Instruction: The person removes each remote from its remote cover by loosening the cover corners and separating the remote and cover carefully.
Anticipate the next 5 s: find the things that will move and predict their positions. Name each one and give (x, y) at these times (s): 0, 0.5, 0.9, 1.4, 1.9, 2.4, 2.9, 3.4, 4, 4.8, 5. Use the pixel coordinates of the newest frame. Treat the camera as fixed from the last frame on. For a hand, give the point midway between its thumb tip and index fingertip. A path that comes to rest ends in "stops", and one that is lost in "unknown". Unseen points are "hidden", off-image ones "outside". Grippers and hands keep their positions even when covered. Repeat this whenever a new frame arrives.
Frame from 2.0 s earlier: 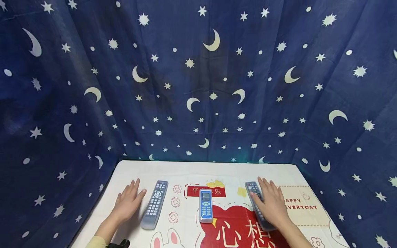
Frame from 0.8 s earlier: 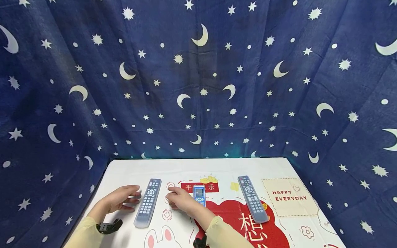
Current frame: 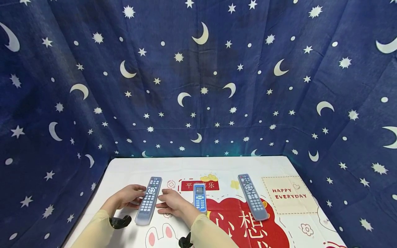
black TV remote: (149, 200) (149, 201) (154, 196) (158, 192) (158, 185) (159, 183) (159, 184) (154, 190) (151, 203) (154, 208) (156, 205)
translucent silicone remote cover: (148, 203) (149, 203) (153, 198) (158, 194) (159, 187) (159, 185) (160, 186) (155, 192) (152, 203) (153, 210) (155, 208)
left hand: (145, 193) (147, 195) (151, 192) (154, 187) (154, 181) (154, 181) (154, 183) (151, 188) (151, 201) (151, 204) (151, 199)
right hand: (160, 196) (160, 197) (161, 192) (163, 187) (162, 180) (163, 179) (163, 181) (160, 191) (158, 204) (161, 203) (162, 202)

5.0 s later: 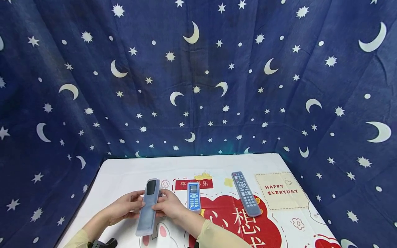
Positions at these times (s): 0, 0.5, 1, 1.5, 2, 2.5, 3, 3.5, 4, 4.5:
black TV remote: (150, 205) (150, 194) (151, 189) (151, 189) (151, 189) (150, 189) stops
translucent silicone remote cover: (149, 208) (150, 197) (151, 192) (151, 191) (151, 191) (150, 192) (150, 193) stops
left hand: (144, 199) (146, 188) (146, 186) (145, 186) (145, 182) (142, 174) (143, 176) (143, 177) (142, 179) (141, 181)
right hand: (155, 201) (155, 194) (156, 190) (155, 190) (155, 186) (155, 173) (152, 173) (153, 173) (154, 174) (152, 178)

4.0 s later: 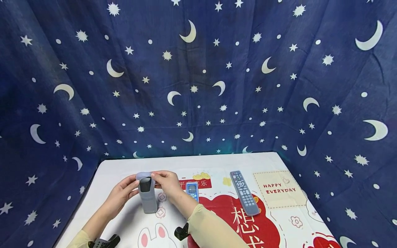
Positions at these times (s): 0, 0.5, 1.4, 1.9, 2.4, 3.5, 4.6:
black TV remote: (147, 192) (147, 193) (147, 194) (147, 193) (147, 194) (150, 186) (155, 180)
left hand: (140, 180) (138, 182) (139, 181) (138, 177) (139, 176) (138, 186) (159, 187)
right hand: (152, 175) (150, 178) (146, 177) (143, 181) (143, 181) (150, 175) (158, 170)

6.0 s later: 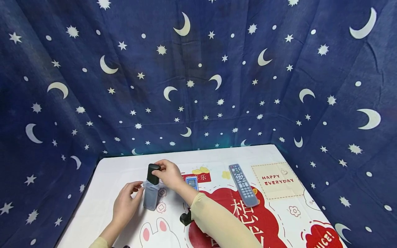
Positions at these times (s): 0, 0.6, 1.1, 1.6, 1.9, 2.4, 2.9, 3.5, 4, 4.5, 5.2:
left hand: (142, 187) (142, 187) (141, 186) (142, 191) (143, 195) (150, 191) (158, 192) (158, 192) (156, 201) (141, 193) (144, 190)

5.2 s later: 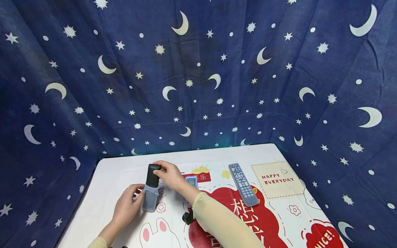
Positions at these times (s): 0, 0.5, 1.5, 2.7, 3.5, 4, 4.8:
black TV remote: (152, 183) (152, 183) (152, 182) (155, 177) (159, 175) (155, 181) (157, 180)
translucent silicone remote cover: (150, 198) (150, 198) (151, 198) (152, 193) (157, 191) (155, 199) (156, 198)
left hand: (144, 190) (143, 191) (146, 194) (150, 194) (151, 193) (153, 193) (155, 194)
right hand: (154, 168) (153, 170) (153, 169) (157, 163) (162, 158) (155, 165) (158, 165)

